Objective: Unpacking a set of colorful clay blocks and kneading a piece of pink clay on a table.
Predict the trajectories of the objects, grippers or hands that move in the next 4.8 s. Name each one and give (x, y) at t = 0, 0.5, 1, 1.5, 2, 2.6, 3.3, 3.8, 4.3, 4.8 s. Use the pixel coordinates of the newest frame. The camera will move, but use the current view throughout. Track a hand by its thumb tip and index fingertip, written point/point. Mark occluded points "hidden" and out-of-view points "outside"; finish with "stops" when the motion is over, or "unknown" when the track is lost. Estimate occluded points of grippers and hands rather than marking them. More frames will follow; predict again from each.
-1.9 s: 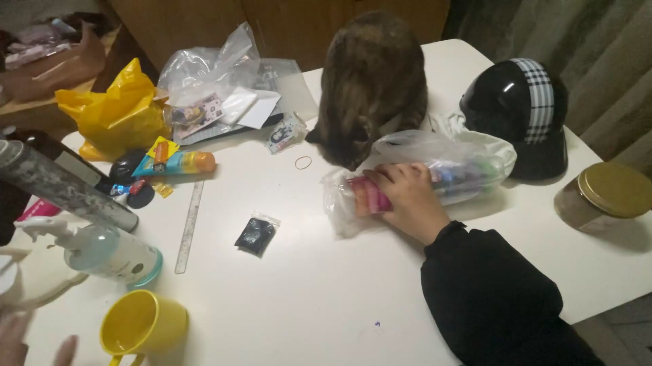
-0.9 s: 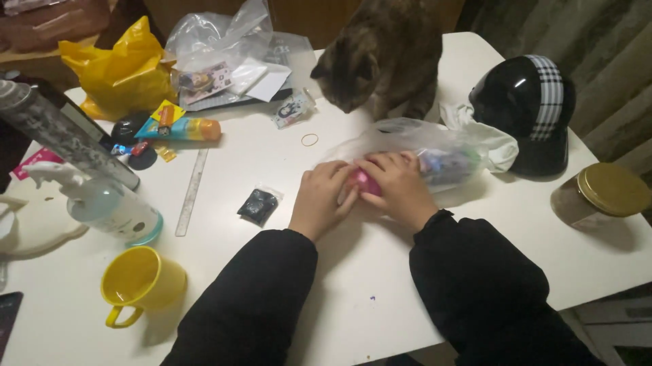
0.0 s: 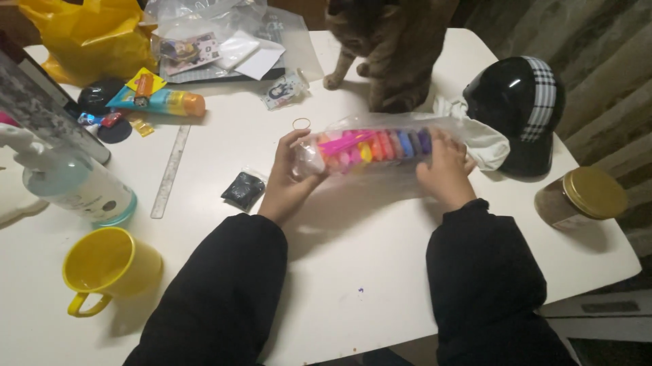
translucent plastic bag: (382, 150) (370, 154) (265, 108) (245, 105) stops
clear-wrapped clay set package: (372, 148) (409, 148) (454, 130) (374, 149) (355, 145) (350, 158) (319, 198) (325, 201) (320, 198) (332, 184)
left hand: (330, 172)/(311, 134) (319, 173)/(326, 154) (235, 136)/(210, 112) (333, 181)/(266, 131) (313, 171)/(277, 146) (343, 198)/(316, 156) (323, 191)/(313, 194) (325, 190)/(314, 192) (327, 195)/(309, 185) (352, 217)/(334, 175)
right hand: (423, 167)/(428, 132) (392, 178)/(408, 124) (507, 132)/(464, 119) (417, 140)/(381, 125) (377, 154)/(368, 137) (367, 158)/(371, 129) (349, 185)/(345, 178) (352, 183)/(353, 184) (346, 191)/(346, 182) (337, 168)/(346, 151)

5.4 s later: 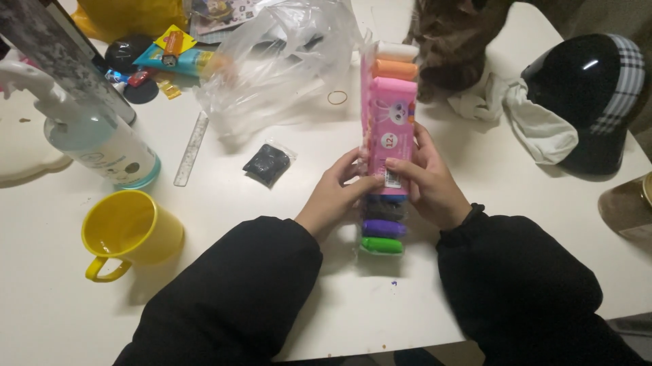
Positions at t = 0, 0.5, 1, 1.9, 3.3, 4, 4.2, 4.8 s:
clear-wrapped clay set package: (387, 150) (385, 122) (384, 137) (323, 166) (336, 165) (343, 162) (340, 167) (366, 162)
left hand: (387, 180)/(375, 148) (362, 180)/(348, 114) (351, 179)/(353, 135) (420, 186)/(429, 155) (395, 193)/(381, 191) (366, 181)/(342, 183) (366, 197)/(347, 192) (368, 179)/(366, 173)
right hand: (385, 163)/(396, 118) (455, 126)/(451, 84) (458, 120)/(478, 89) (431, 172)/(438, 178) (396, 185)/(426, 174) (386, 223)/(376, 201) (372, 197)/(388, 209) (383, 188)/(390, 190)

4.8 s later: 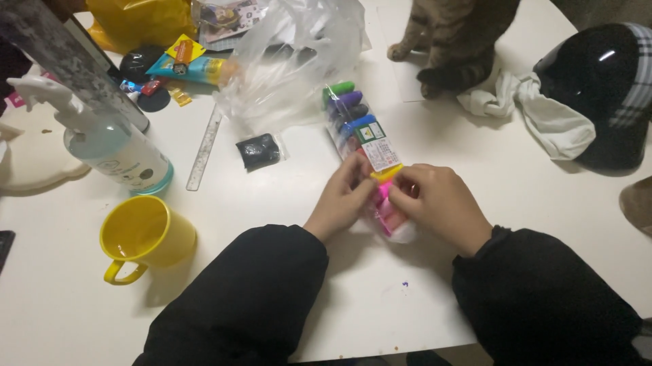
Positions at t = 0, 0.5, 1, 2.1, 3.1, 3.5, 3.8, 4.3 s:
clear-wrapped clay set package: (371, 163) (367, 167) (392, 181) (382, 172) (395, 178) (401, 187) (416, 202) (413, 207)
left hand: (374, 180)/(371, 174) (337, 160)/(332, 150) (369, 182)/(389, 164) (367, 165)/(362, 182) (343, 166)/(339, 184) (392, 124)/(363, 144) (398, 146)/(388, 158) (362, 129)/(362, 143)
right hand: (388, 189)/(396, 190) (398, 183)/(407, 194) (387, 183)/(409, 180) (384, 166)/(391, 179) (410, 157)/(413, 167) (398, 159)/(389, 149) (395, 152)/(415, 152) (448, 129)/(451, 142)

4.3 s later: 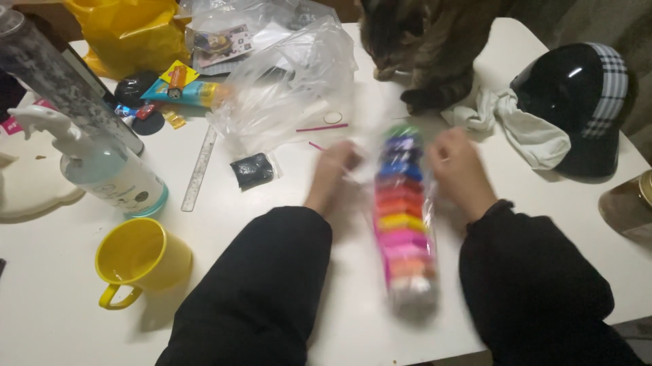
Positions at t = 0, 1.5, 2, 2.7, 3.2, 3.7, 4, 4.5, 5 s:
clear-wrapped clay set package: (405, 219) (415, 181) (397, 166) (419, 100) (415, 125) (557, 89) (568, 88) (539, 97) (513, 106)
pink instruction card: hidden (398, 152) (375, 124) (351, 134) (358, 140) (317, 135) (319, 157) (369, 228) (336, 203)
light orange clay block: hidden (410, 230) (402, 202) (369, 187) stops
white clay block: hidden (409, 249) (405, 218) (432, 139) (429, 140) (401, 155) stops
tabby cat: (428, 46) (428, 46) (428, 46) (428, 46) (428, 46) (428, 46) (428, 46) outside outside
left hand: (353, 146)/(353, 159) (341, 129)/(344, 136) (312, 120)/(331, 122) (310, 123)/(306, 117) (325, 129)/(324, 131) (289, 125)/(290, 125) (273, 158)/(275, 157) (320, 212)/(323, 214) (299, 190)/(299, 189)
right hand: (434, 143)/(438, 155) (497, 109)/(478, 121) (413, 222)/(403, 176) (458, 123)/(440, 114) (455, 129)/(457, 118) (565, 108)/(556, 115) (579, 131)/(617, 139) outside outside/(379, 2)

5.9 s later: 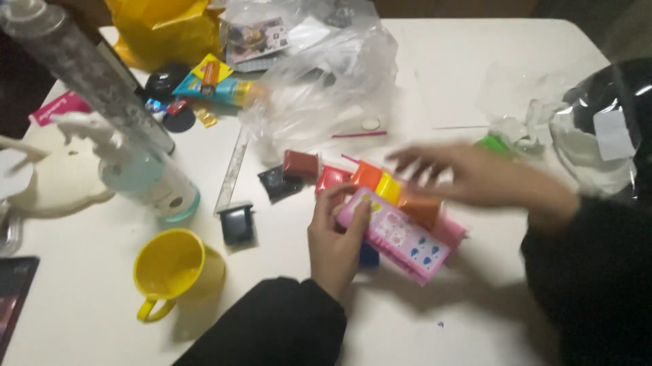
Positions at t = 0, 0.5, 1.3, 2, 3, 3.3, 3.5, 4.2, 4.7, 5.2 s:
pink instruction card: (394, 234) (432, 207) (380, 198) (381, 197) (381, 195) (380, 198) (381, 198) (383, 199) (384, 197) (434, 155)
left hand: (365, 204)/(353, 189) (404, 228)/(385, 195) (345, 215)/(337, 193) (347, 213)/(335, 191) (348, 209)/(342, 194) (349, 211)/(343, 195) (350, 212)/(344, 195) (349, 211)/(345, 195) (347, 211)/(342, 194) (330, 206)/(332, 190)
right hand: (410, 194)/(388, 160) (421, 199)/(413, 201) (432, 212)/(429, 206) (433, 214)/(432, 207) (428, 210)/(425, 211) (429, 211)/(427, 211) (433, 210)/(430, 210) (436, 210)/(433, 208) (437, 211)/(432, 209) (468, 171)/(472, 168)

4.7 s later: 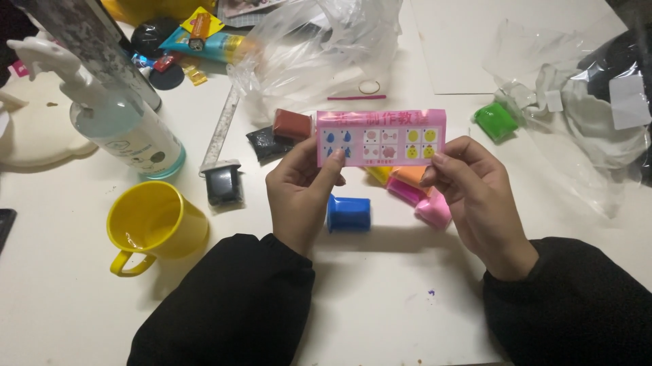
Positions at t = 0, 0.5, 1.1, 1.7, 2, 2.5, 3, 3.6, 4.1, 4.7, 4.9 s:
pink instruction card: (381, 137) (441, 97) (422, 112) stops
blue clay block: (349, 213) (349, 213) (355, 217) (345, 180) stops
light orange clay block: (410, 175) (410, 175) (410, 175) (400, 187) (390, 184) (358, 162) (344, 152) (344, 144) (346, 151) stops
white clay block: hidden (449, 143) (449, 143) (449, 143) (449, 143) (446, 147) (434, 125) (420, 135) (425, 153) stops
black clay packet: (268, 143) (268, 143) (268, 143) (268, 143) (268, 143) (268, 143) (268, 143) (268, 143) (268, 143) (276, 148) (322, 142)
left hand: (340, 153)/(336, 136) (321, 147)/(325, 131) (363, 238)/(366, 183) (365, 183)/(359, 144) (387, 194)/(381, 159) (366, 176)/(348, 142) (344, 156)/(337, 129) (356, 177)/(336, 124) (291, 168)/(273, 128) (291, 145)/(268, 136) (296, 144)/(306, 150)
right hand: (440, 157)/(435, 156) (478, 117)/(483, 114) (415, 189)/(423, 137) (413, 166)/(393, 177) (404, 180)/(398, 173) (429, 153)/(431, 130) (430, 143)/(438, 126) (418, 145)/(427, 135) (432, 143)/(439, 126) (469, 125)/(473, 109) (447, 132)/(443, 122)

